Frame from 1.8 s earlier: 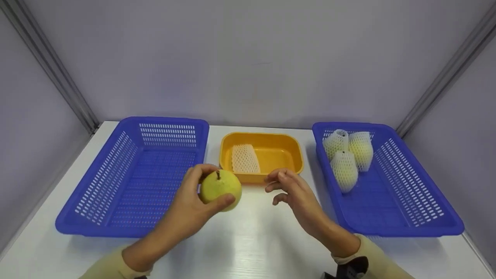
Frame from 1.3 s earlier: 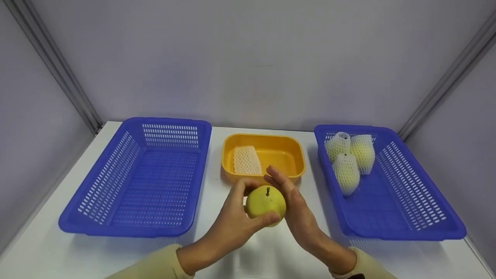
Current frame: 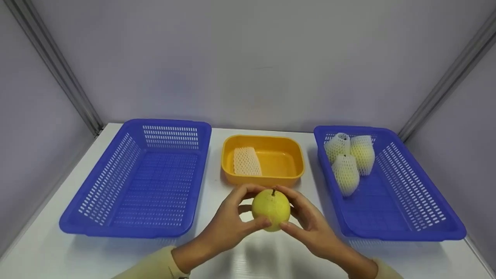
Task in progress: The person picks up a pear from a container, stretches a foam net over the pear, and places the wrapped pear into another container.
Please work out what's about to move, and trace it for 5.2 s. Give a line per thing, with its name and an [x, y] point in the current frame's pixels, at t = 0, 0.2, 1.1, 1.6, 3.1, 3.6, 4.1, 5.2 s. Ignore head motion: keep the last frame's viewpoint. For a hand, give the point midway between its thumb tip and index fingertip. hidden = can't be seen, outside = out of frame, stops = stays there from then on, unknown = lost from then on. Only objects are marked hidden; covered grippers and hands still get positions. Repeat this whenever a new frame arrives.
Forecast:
yellow-green pear: [271, 209] [273, 213] [269, 221] [269, 213] stops
white foam net: [246, 161] [246, 161] [246, 161] [246, 161] [246, 161] [246, 161] [246, 161] [256, 151]
left hand: [271, 201] [270, 206] [266, 214] [266, 206] [264, 203] [262, 150] [247, 145] [249, 152]
right hand: [279, 201] [279, 207] [272, 218] [273, 210] [296, 177] stops

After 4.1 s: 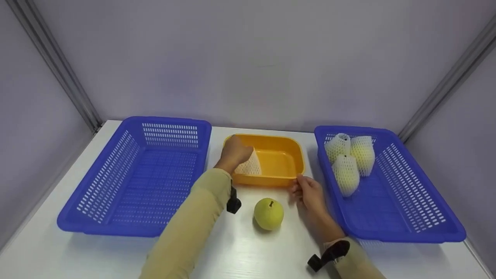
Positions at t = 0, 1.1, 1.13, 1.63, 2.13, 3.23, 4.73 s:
white foam net: [250, 163] [257, 151] [258, 150] [255, 134] [261, 139] [281, 196] [273, 205]
left hand: [247, 144] [249, 151] [249, 149] [249, 137] [260, 145] [269, 186] [258, 202]
right hand: [296, 177] [296, 178] [295, 178] [297, 176] [285, 176] [271, 195] [283, 204]

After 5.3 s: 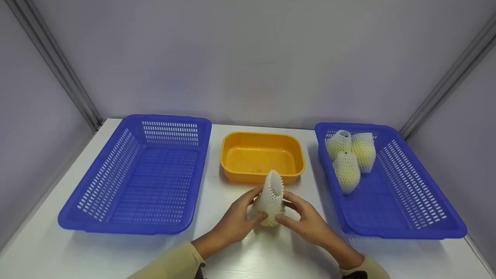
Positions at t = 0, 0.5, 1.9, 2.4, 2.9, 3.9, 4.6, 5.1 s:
yellow-green pear: [268, 212] [268, 211] [269, 213] [271, 205] [274, 197] [275, 188] stops
white foam net: [270, 199] [270, 204] [269, 209] [271, 201] [274, 194] [275, 185] stops
left hand: [267, 197] [264, 207] [266, 208] [268, 201] [268, 191] [259, 181] [263, 183] [265, 184]
right hand: [275, 200] [274, 206] [273, 207] [275, 201] [283, 191] [293, 183] [292, 184] [288, 183]

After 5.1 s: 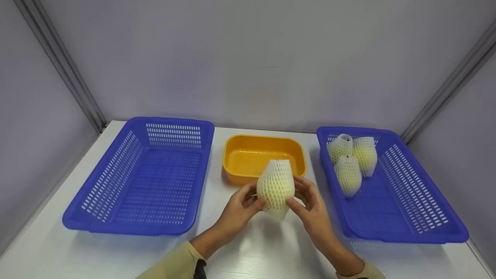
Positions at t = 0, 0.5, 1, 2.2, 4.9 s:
yellow-green pear: [276, 190] [277, 191] [278, 189] [282, 206] hidden
white foam net: [276, 188] [277, 189] [278, 186] [283, 203] hidden
left hand: [267, 187] [268, 189] [266, 186] [276, 201] [349, 228]
right hand: [290, 186] [288, 187] [291, 186] [286, 199] unknown

